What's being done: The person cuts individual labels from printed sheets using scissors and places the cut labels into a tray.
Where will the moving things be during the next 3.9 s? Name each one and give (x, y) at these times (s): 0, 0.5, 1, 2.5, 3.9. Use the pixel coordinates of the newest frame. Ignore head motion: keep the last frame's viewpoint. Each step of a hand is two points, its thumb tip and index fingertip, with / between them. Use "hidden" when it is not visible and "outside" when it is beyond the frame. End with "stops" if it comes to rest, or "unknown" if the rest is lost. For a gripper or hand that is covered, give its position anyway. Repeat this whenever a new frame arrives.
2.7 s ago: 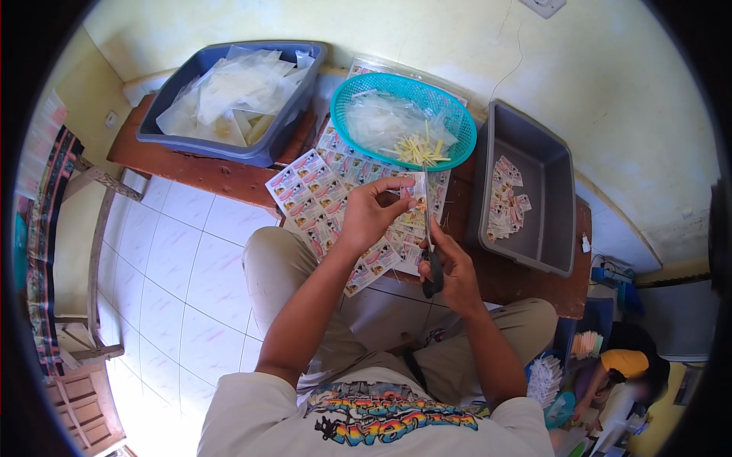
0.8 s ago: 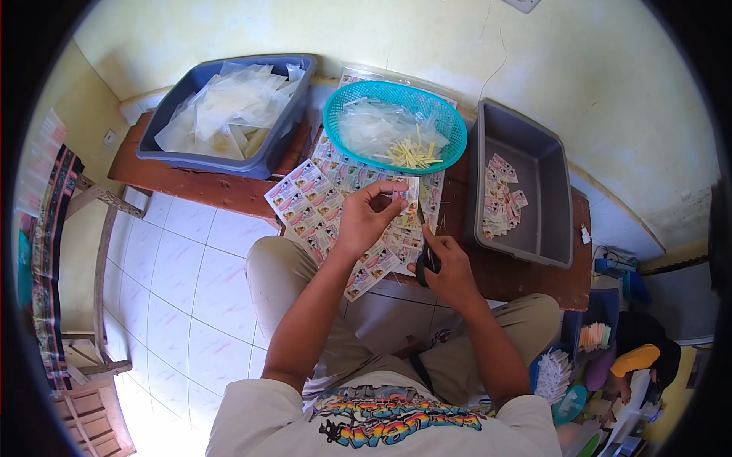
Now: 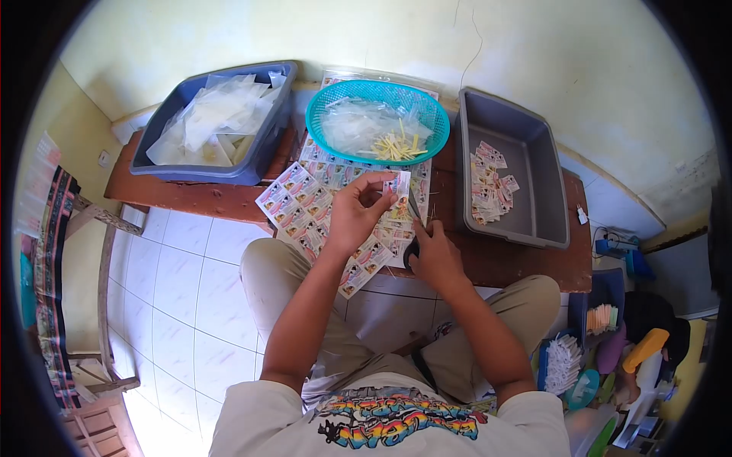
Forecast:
small stack of cut labels: (398, 185) (413, 198) (484, 191) (511, 178) (491, 177)
left hand: (393, 198)/(391, 179) (402, 199)/(406, 187) (481, 188)/(488, 179) (502, 190)/(505, 168) (481, 182)/(484, 166)
right hand: (415, 258)/(418, 221) (435, 242)/(436, 216) (493, 194)/(487, 184) (519, 182)/(521, 174) (507, 177)/(512, 160)

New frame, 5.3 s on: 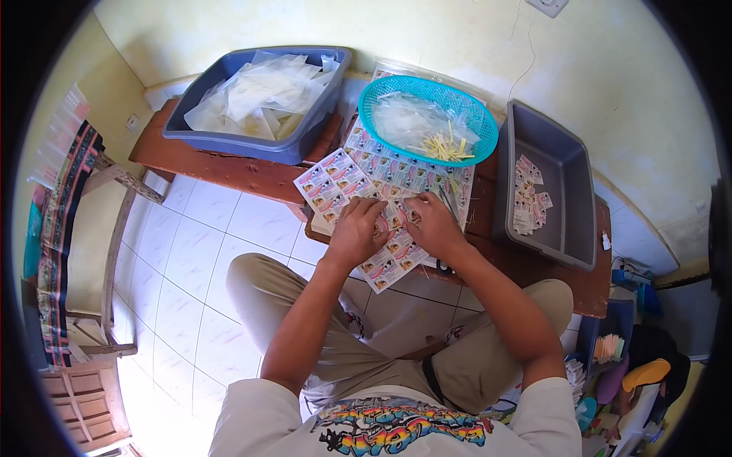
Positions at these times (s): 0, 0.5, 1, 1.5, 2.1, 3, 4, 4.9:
black-handled scissors: (452, 223) (452, 223) (456, 239) (452, 233) (464, 234) (460, 253) stops
strip of printed labels: (396, 214) (415, 207) (426, 215) (431, 216) (415, 204) (438, 192) (442, 201) hidden
left hand: (386, 233)/(384, 203) (399, 229)/(402, 204) (412, 235)/(418, 213) (416, 236)/(422, 216) (403, 227)/(406, 206) (422, 214)/(426, 194) (429, 224)/(433, 202) unknown
right hand: (406, 221)/(408, 202) (430, 226)/(431, 193) (460, 255)/(466, 225) (449, 262)/(461, 229) (464, 268)/(473, 227) (452, 286)/(462, 231) (451, 277)/(458, 225) (450, 276)/(456, 226)

